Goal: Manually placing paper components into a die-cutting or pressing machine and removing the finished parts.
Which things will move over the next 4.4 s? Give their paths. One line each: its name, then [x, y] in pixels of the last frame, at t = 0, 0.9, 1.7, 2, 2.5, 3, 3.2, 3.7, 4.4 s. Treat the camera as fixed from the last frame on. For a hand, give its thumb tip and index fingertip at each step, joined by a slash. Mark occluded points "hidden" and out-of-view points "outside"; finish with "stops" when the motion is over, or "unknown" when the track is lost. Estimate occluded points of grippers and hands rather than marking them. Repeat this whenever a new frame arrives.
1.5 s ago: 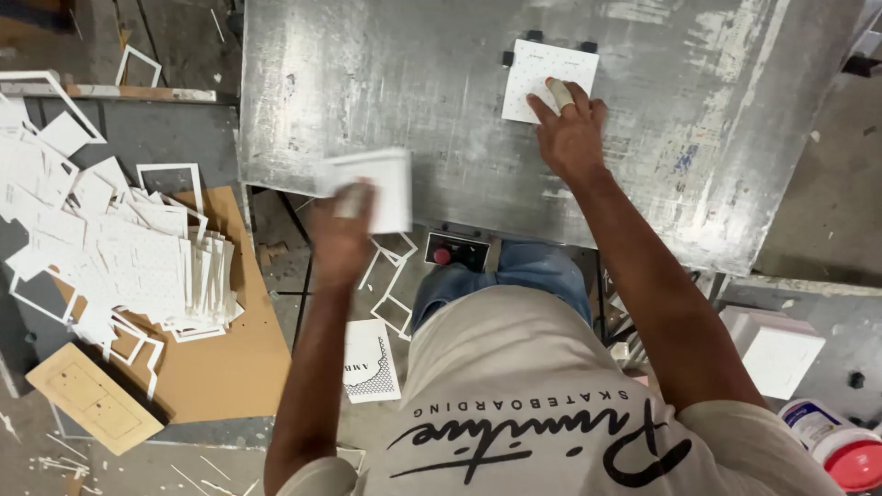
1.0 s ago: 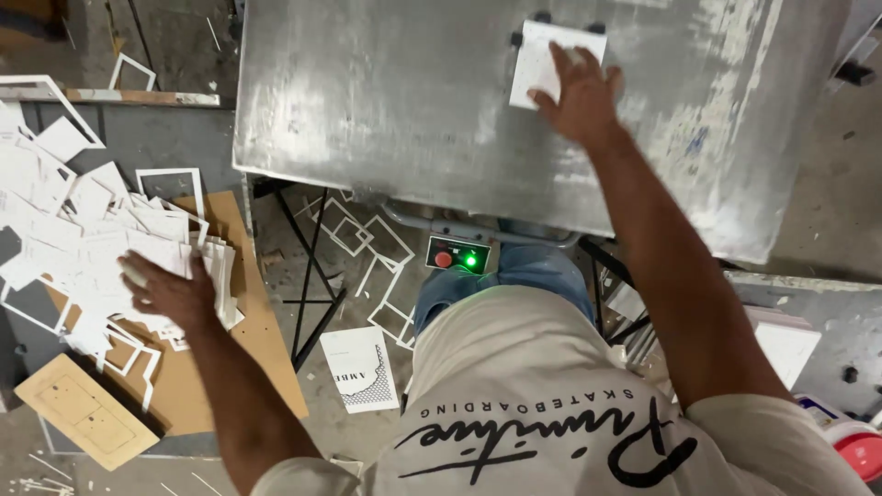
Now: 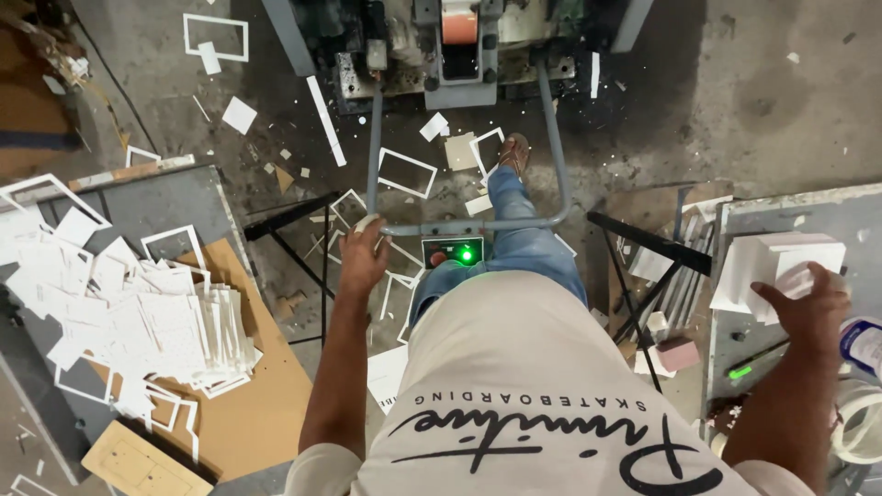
white paper card: hidden hidden [458, 194] [288, 210] [159, 315] hidden hidden hidden hidden
white paper card: [809, 266] outside [495, 82] [478, 66] [481, 55] hidden hidden hidden hidden
left hand: [388, 240]/[383, 219] [524, 45]/[534, 3] [453, 222]/[466, 195] [292, 239]/[288, 211] [195, 307]/[136, 317] [344, 258]/[325, 242] [382, 269]/[372, 254] [384, 249]/[381, 232] [467, 161]/[476, 133]
right hand: [756, 288]/[819, 270] outside [502, 119]/[485, 99] [485, 107]/[470, 85] [465, 86]/[479, 29] [629, 11]/outside [689, 168]/[751, 133] [749, 285]/[815, 278] [773, 296]/[779, 304]

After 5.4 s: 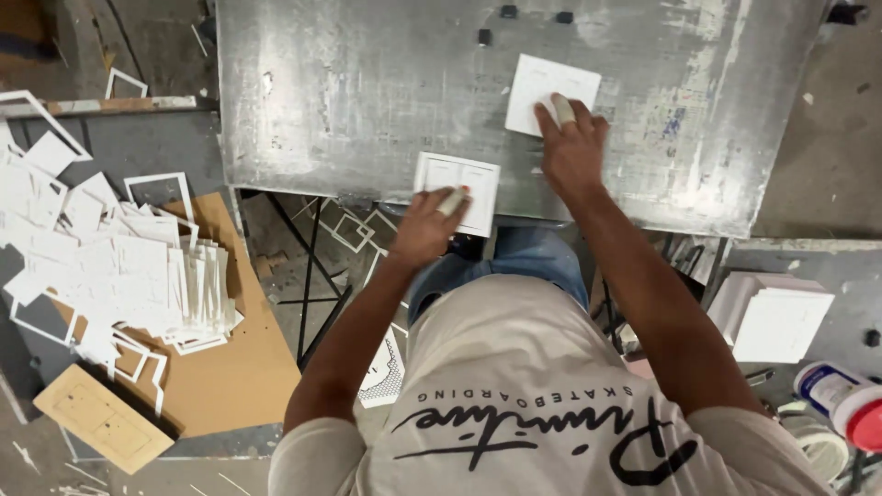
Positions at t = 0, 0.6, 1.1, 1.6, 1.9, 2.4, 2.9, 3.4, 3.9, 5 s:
white paper card: [456, 193] [141, 272] hidden hidden hidden hidden hidden hidden hidden hidden
white paper card: [551, 96] [529, 70] hidden hidden hidden hidden [546, 25] [474, 199] [145, 251] hidden
white paper card: hidden hidden hidden [789, 325] [782, 334] outside [742, 70] [530, 74] [527, 70] hidden
left hand: [445, 221]/[466, 195] [190, 279]/[118, 271] [373, 251]/[371, 224] [391, 229]/[394, 209] [398, 226]/[408, 203] [477, 174]/[498, 151] [580, 91]/[564, 21] [469, 223]/[487, 197] [165, 267]/[161, 261] [396, 239]/[394, 223]
right hand: [560, 137]/[545, 109] [510, 115]/[520, 65] [662, 19]/outside [736, 332]/[793, 343] [734, 341]/[763, 348] [863, 351]/[877, 344] [744, 124]/[753, 93] [535, 113]/[522, 89] [510, 120]/[522, 73] [726, 294]/[821, 304]

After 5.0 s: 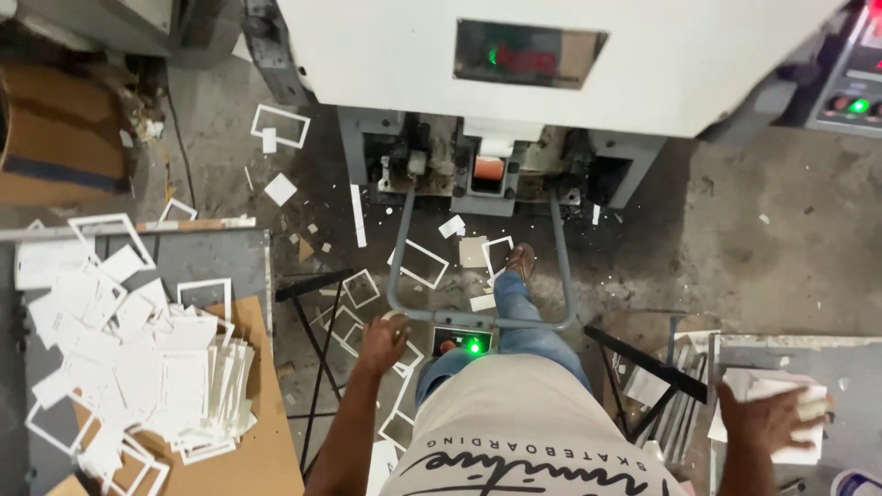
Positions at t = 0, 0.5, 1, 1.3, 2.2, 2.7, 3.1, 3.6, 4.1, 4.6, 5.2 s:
white paper card: hidden hidden hidden [530, 121] [438, 287] [190, 351] hidden hidden hidden hidden hidden
white paper card: [786, 417] [786, 413] outside [747, 200] [514, 191] [519, 197] [554, 86] hidden hidden hidden [510, 215]
white paper card: hidden hidden hidden hidden hidden hidden [824, 444] [810, 437] [810, 430] [793, 419] [706, 224]
left hand: [408, 331]/[406, 317] [410, 307]/[413, 289] [498, 205]/[514, 187] [554, 163]/[548, 123] [426, 307]/[430, 284] [241, 368]/[185, 360] [360, 323]/[346, 295] [415, 322]/[419, 302] [426, 306]/[435, 289] [504, 252]/[518, 236] [538, 271]/[525, 217]
right hand: [716, 377]/[804, 383] [794, 401]/[799, 405] [881, 363]/outside [737, 241]/[736, 224] [514, 224]/[505, 200] [497, 209]/[519, 170] [583, 160]/[608, 124] [739, 409]/[786, 413] [748, 415]/[770, 411] [763, 428]/[773, 417] [708, 241]/[702, 234]

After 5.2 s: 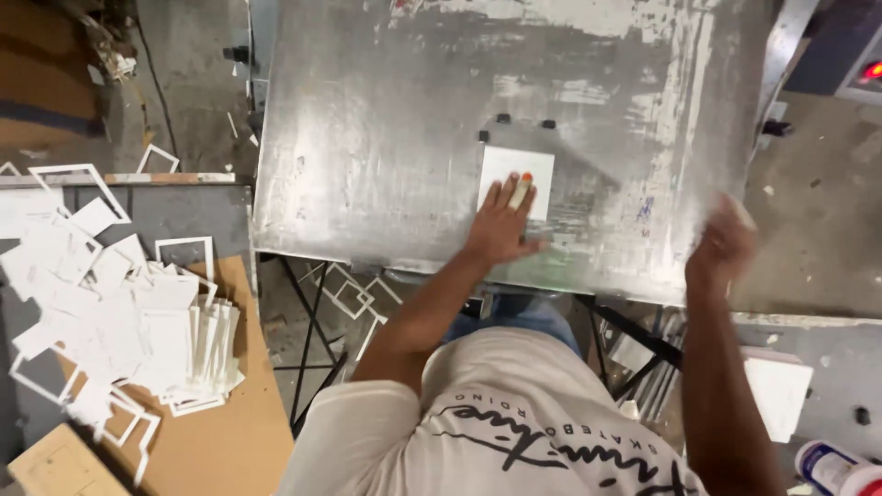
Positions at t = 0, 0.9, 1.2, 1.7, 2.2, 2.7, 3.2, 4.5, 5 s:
white paper card: [514, 182] [161, 302] [164, 321] hidden hidden hidden hidden hidden hidden
white paper card: [730, 207] [507, 162] [512, 149] hidden hidden hidden [563, 89] [159, 310] hidden
white paper card: hidden hidden hidden [770, 408] [773, 400] [820, 421] [853, 315] [512, 165] [549, 46]
left hand: [540, 243]/[530, 184] [170, 313]/[165, 299] [212, 325]/[162, 321] [356, 294]/[346, 274] [394, 287]/[393, 265] [420, 278]/[424, 258] [569, 143]/[575, 97] [166, 321]/[163, 310] [270, 317]/[240, 292]
right hand: [724, 220]/[718, 212] [502, 201]/[504, 171] [497, 170]/[513, 134] [682, 283]/[741, 261] [734, 385]/[750, 401] [819, 433]/[814, 440] [865, 328]/outside [506, 199]/[503, 170] [578, 97]/[599, 58]

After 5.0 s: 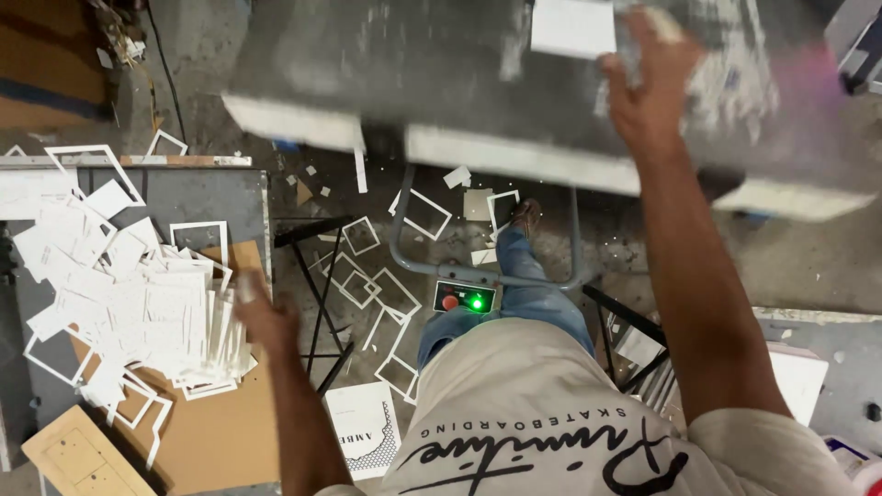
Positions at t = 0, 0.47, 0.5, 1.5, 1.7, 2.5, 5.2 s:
white paper card: [572, 25] [572, 25] [572, 25] [572, 25] [572, 25] [501, 246] hidden
white paper card: hidden [787, 392] [790, 391] [870, 378] [871, 310] [543, 147] outside
white paper card: hidden hidden hidden hidden hidden [791, 380] [863, 342]
left hand: [284, 294]/[254, 267] [407, 297]/[411, 273] [408, 296]/[413, 273] [503, 200]/[523, 181] [581, 125]/[598, 85] [488, 277]/[502, 254] [542, 170]/[562, 146]
right hand: [610, 69]/[634, 28] [719, 350]/[798, 343] [722, 361]/[800, 356] outside outside [547, 180]/[532, 164] outside

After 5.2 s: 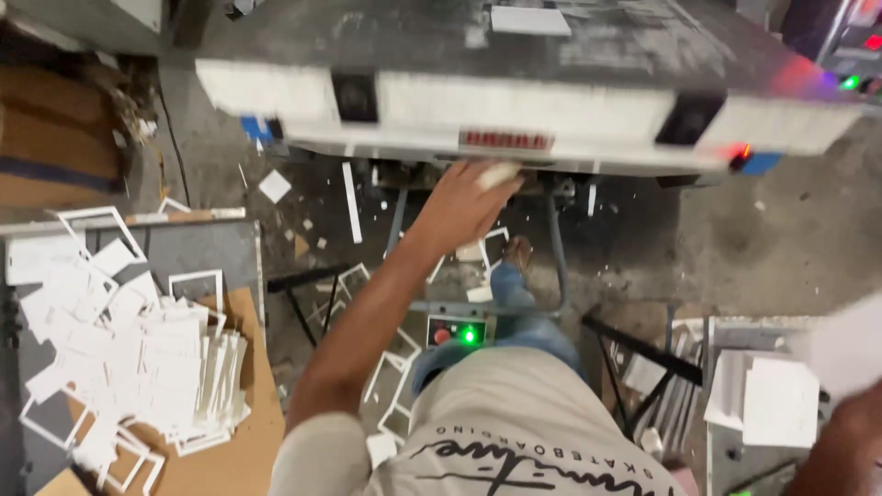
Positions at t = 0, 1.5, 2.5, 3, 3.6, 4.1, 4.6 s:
white paper card: [529, 19] [156, 370] hidden hidden hidden hidden hidden
white paper card: [843, 344] [497, 183] hidden hidden [531, 46] [499, 223] [422, 258]
white paper card: hidden hidden hidden hidden [869, 271] [531, 190] [505, 175]
left hand: [498, 202]/[513, 179] [179, 392]/[162, 378] [382, 329]/[381, 305] [394, 314]/[399, 294] [545, 156]/[558, 121] [533, 293]/[516, 235] [420, 280]/[421, 269]
right hand: [881, 345]/[871, 334] [498, 218]/[510, 180] [738, 362]/[772, 344] outside [875, 338]/[868, 348] [543, 217]/[533, 199] [513, 204]/[503, 185]

